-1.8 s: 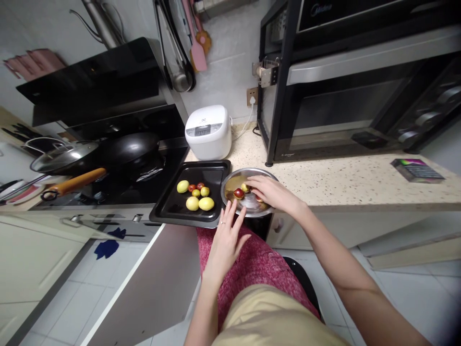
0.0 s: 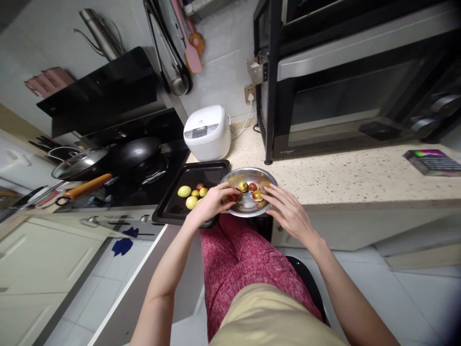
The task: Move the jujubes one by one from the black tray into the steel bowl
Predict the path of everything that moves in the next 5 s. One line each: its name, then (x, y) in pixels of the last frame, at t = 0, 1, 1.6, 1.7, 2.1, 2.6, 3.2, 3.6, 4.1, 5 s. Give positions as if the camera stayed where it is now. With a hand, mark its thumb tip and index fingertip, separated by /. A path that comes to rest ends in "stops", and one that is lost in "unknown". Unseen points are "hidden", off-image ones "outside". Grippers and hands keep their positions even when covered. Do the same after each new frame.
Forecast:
dark red jujube: (233, 197) (252, 204) stops
small green-yellow jujube: (203, 192) (203, 192) (203, 192) (203, 192) (205, 191) (236, 197) (243, 201) stops
left hand: (235, 201)/(242, 196) (239, 200)/(240, 198) (202, 195)/(208, 191) (202, 196)/(209, 191) (204, 195)/(212, 191) (239, 205)/(241, 195) (243, 207)/(248, 200) (243, 206)/(246, 200) (199, 194)/(198, 191) (201, 195)/(199, 192)

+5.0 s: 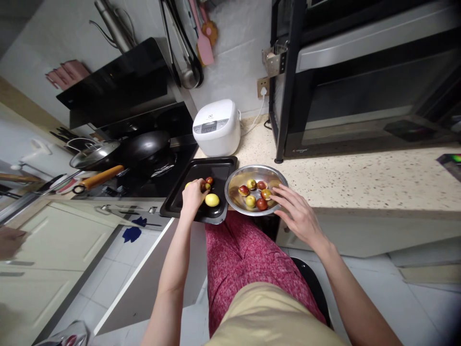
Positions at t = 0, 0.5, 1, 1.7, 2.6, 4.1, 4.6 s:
small yellow jujube: (207, 186) (214, 180) (242, 197) stops
red-brown jujube: (210, 180) (210, 180) (210, 180) (210, 180) (210, 180) (256, 192) (254, 191)
left hand: (208, 191)/(206, 187) (217, 186)/(216, 179) (238, 196)/(241, 194) (240, 194)/(242, 191) (225, 223)/(230, 220) (247, 230)/(251, 212) (250, 231)/(255, 211)
right hand: (275, 210)/(267, 195) (275, 210)/(267, 195) (274, 209)/(267, 196) (275, 209)/(267, 196) (255, 199)/(247, 189) (259, 193)/(248, 190) (255, 193)/(248, 195)

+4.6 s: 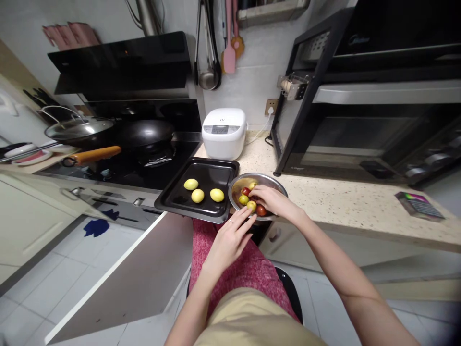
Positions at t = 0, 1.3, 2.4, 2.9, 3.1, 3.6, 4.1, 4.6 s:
large yellow-green jujube: (217, 195) (217, 193) (254, 186) stops
large pale yellow jujube: (197, 195) (197, 195) (197, 195) (197, 195) (197, 195) (198, 195) (223, 195) (265, 214)
left hand: (251, 234)/(261, 215) (215, 199)/(223, 187) (259, 192)/(256, 182) (256, 192)/(254, 178) (239, 191)/(237, 178) (200, 200)/(198, 189) (225, 202)/(222, 190) (262, 223)/(265, 210)
right hand: (256, 199)/(248, 200) (276, 219)/(270, 214) (277, 220)/(270, 214) (277, 220)/(270, 214) (277, 220)/(270, 214) (276, 220)/(269, 214) (274, 220)/(266, 214) (263, 221)/(267, 207)

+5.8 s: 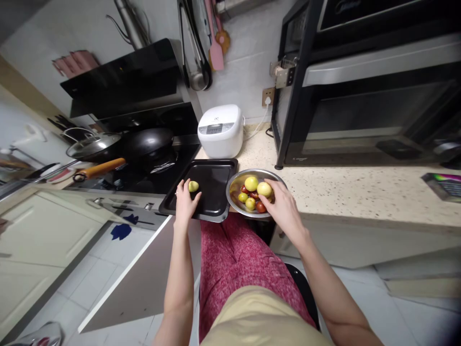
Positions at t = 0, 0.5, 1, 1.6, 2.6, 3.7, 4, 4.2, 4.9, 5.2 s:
large oval yellow-green jujube: (192, 186) (195, 185) (250, 195) (250, 194) (252, 196) (252, 196) (251, 195) (251, 195) (248, 194) (247, 194)
left hand: (199, 192)/(193, 180) (200, 190)/(197, 182) (258, 203)/(251, 190) (255, 203)/(250, 189) (251, 204)/(255, 192) (253, 205)/(251, 192) (254, 205)/(250, 190) (253, 204)/(251, 190) (247, 201)/(250, 188) (247, 201)/(249, 188)

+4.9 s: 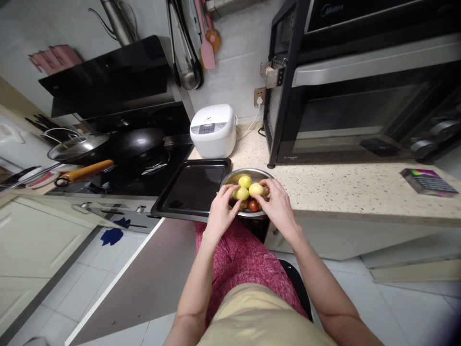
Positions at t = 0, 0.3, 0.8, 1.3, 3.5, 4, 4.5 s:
steel bowl: (250, 192) (250, 192) (250, 192) (250, 192) (249, 191) (249, 190) (245, 183)
right hand: (256, 192)/(257, 188) (254, 194)/(255, 186) (254, 197)/(254, 188) (257, 197)/(256, 189) (273, 199)/(274, 198) (262, 196)/(257, 198) (262, 186)/(254, 186)

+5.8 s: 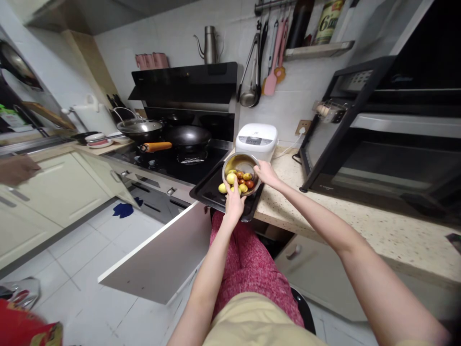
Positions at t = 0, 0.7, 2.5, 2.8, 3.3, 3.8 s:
steel bowl: (241, 174) (246, 170) (288, 213) (288, 211) (298, 207) (298, 207)
dark red jujube: (249, 184) (249, 186) (251, 195) (257, 197) (272, 200) (288, 217)
left hand: (245, 198)/(236, 177) (246, 199)/(240, 182) (249, 201)/(253, 193) (250, 200)/(254, 195) (273, 204)/(274, 196) (283, 226)/(291, 215)
right hand: (256, 167)/(251, 167) (258, 161)/(253, 154) (303, 209)/(303, 212) (301, 206)/(300, 208) (311, 195)/(302, 196) (284, 224)/(283, 213)

